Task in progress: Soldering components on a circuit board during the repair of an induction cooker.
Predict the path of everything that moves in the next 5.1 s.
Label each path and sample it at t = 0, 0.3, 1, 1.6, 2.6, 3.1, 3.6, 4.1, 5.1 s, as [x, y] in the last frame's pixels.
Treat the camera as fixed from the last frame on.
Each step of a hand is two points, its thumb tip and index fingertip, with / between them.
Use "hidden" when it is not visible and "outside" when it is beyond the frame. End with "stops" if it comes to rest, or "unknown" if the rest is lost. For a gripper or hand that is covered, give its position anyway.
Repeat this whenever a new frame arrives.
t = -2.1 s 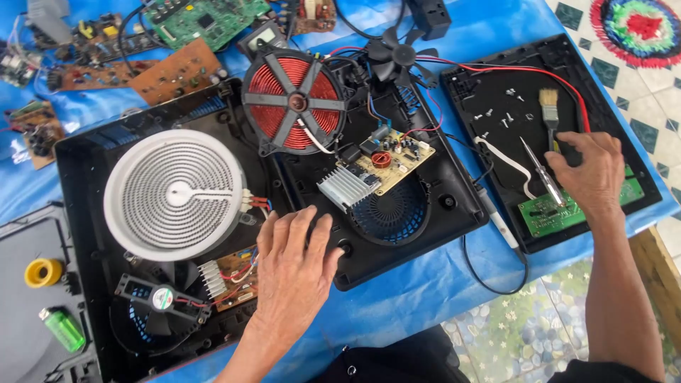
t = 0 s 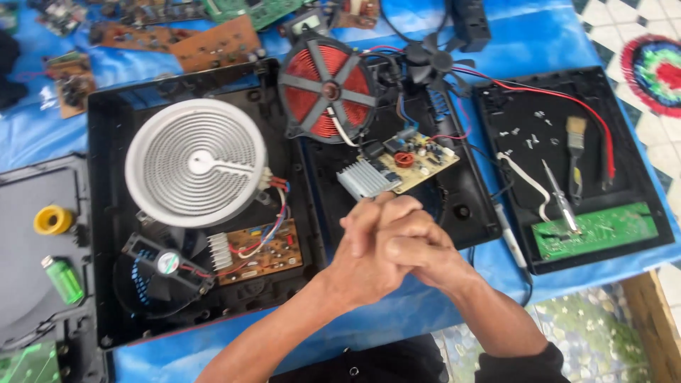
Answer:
circuit board with silver heatsink: [400, 167] [400, 167] [400, 167] [411, 163] [410, 157] [401, 161] [398, 151] [394, 145] [386, 169]
left hand: [424, 240]/[437, 243] [404, 233]/[404, 173] [389, 208]/[350, 161] [381, 200]/[345, 166] [372, 186]/[347, 164] [349, 192]/[346, 162] [346, 173]/[342, 154] [336, 166]/[330, 155] [345, 182]/[338, 169]
right hand: [384, 250]/[376, 249] [477, 243]/[434, 222] [447, 165]/[461, 157] [444, 159]/[459, 157] [439, 156]/[458, 136] [439, 152]/[451, 122] [437, 141]/[449, 122] [426, 140]/[439, 126] [295, 55]/[290, 57]

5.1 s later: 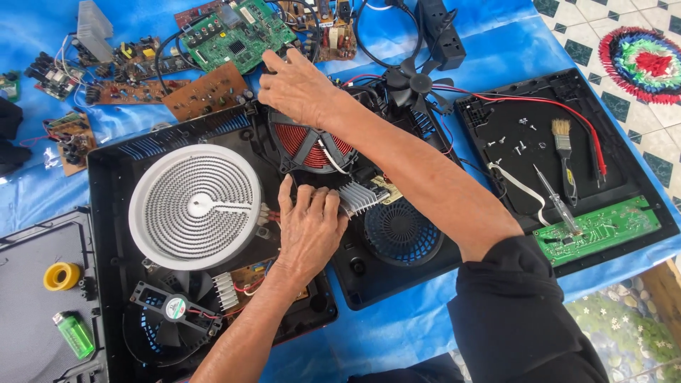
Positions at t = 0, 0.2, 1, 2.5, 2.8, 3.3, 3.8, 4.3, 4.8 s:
circuit board with silver heatsink: [378, 191] [377, 191] [375, 170] [357, 152] [355, 152] [356, 151] [358, 145] [364, 148] [369, 153]
round copper induction coil: [316, 132] [315, 130] [324, 108] [324, 112] [327, 114] stops
left hand: [340, 208]/[332, 196] [340, 206]/[330, 195] [326, 194]/[312, 181] [320, 172]/[301, 178] [316, 176]/[299, 182] [316, 175]/[296, 186] [316, 174]/[300, 183] [313, 172]/[298, 146] [318, 170]/[317, 150]
right hand: [279, 93]/[275, 96] [279, 93]/[285, 101] [305, 48]/[308, 66] [298, 65]/[295, 61] [302, 81]/[290, 60] [370, 88]/[363, 78] [395, 103]/[396, 115] [422, 110]/[411, 111] [638, 178]/[624, 173]

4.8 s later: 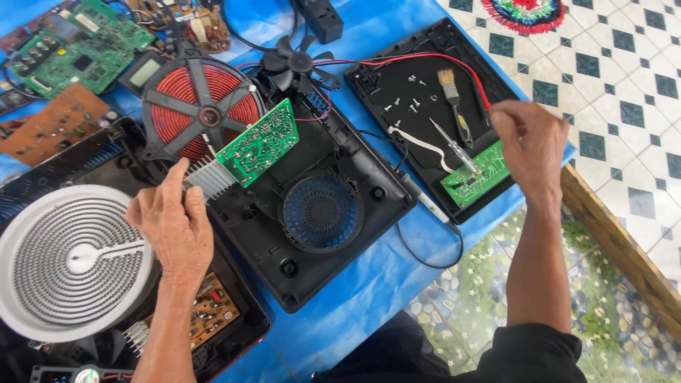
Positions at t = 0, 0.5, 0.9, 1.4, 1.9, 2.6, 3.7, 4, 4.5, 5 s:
circuit board with silver heatsink: [249, 152] [242, 151] [239, 150] [240, 150] [239, 148] [234, 151] [242, 149] stops
gray and white soldering iron: hidden [417, 194] [421, 197] [464, 169] [423, 143] [304, 162] [323, 189] [360, 178] [415, 89] [373, 121]
left hand: [192, 186]/[187, 164] [187, 188]/[179, 165] [186, 183]/[172, 167] [187, 187]/[179, 171] [185, 182]/[175, 168] [182, 187]/[171, 174] [188, 187]/[180, 175] [187, 187]/[182, 178] [190, 187]/[185, 193] [188, 187]/[185, 193]
right hand: [500, 113]/[490, 112] [419, 210]/[429, 201] [426, 200]/[431, 196] [475, 194]/[480, 183] [427, 182]/[420, 170] [293, 173]/[291, 143] [341, 170]/[306, 170] [357, 210]/[348, 153] [430, 64]/[405, 67] [406, 95]/[377, 92]

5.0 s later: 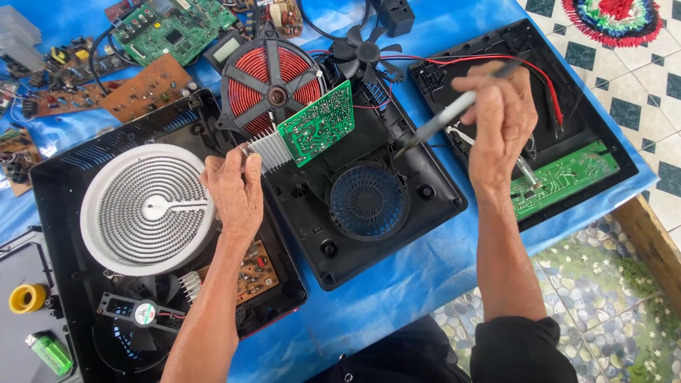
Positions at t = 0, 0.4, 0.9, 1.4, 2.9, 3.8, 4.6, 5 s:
gray and white soldering iron: [447, 115] [409, 123] [439, 115] [390, 114] [361, 131] [359, 134] [358, 137] [353, 138]
left hand: [255, 158]/[250, 164] [254, 155]/[252, 156] [251, 154]/[250, 158] [250, 152]/[248, 153] [246, 149]/[241, 131] [243, 151]/[241, 138] stops
right hand: [488, 91]/[454, 87] [411, 89]/[411, 72] [414, 121]/[419, 118] [389, 108]/[363, 104] [319, 128]/[322, 113] [330, 132]/[338, 119] [328, 133]/[336, 118] [322, 135]/[330, 122]

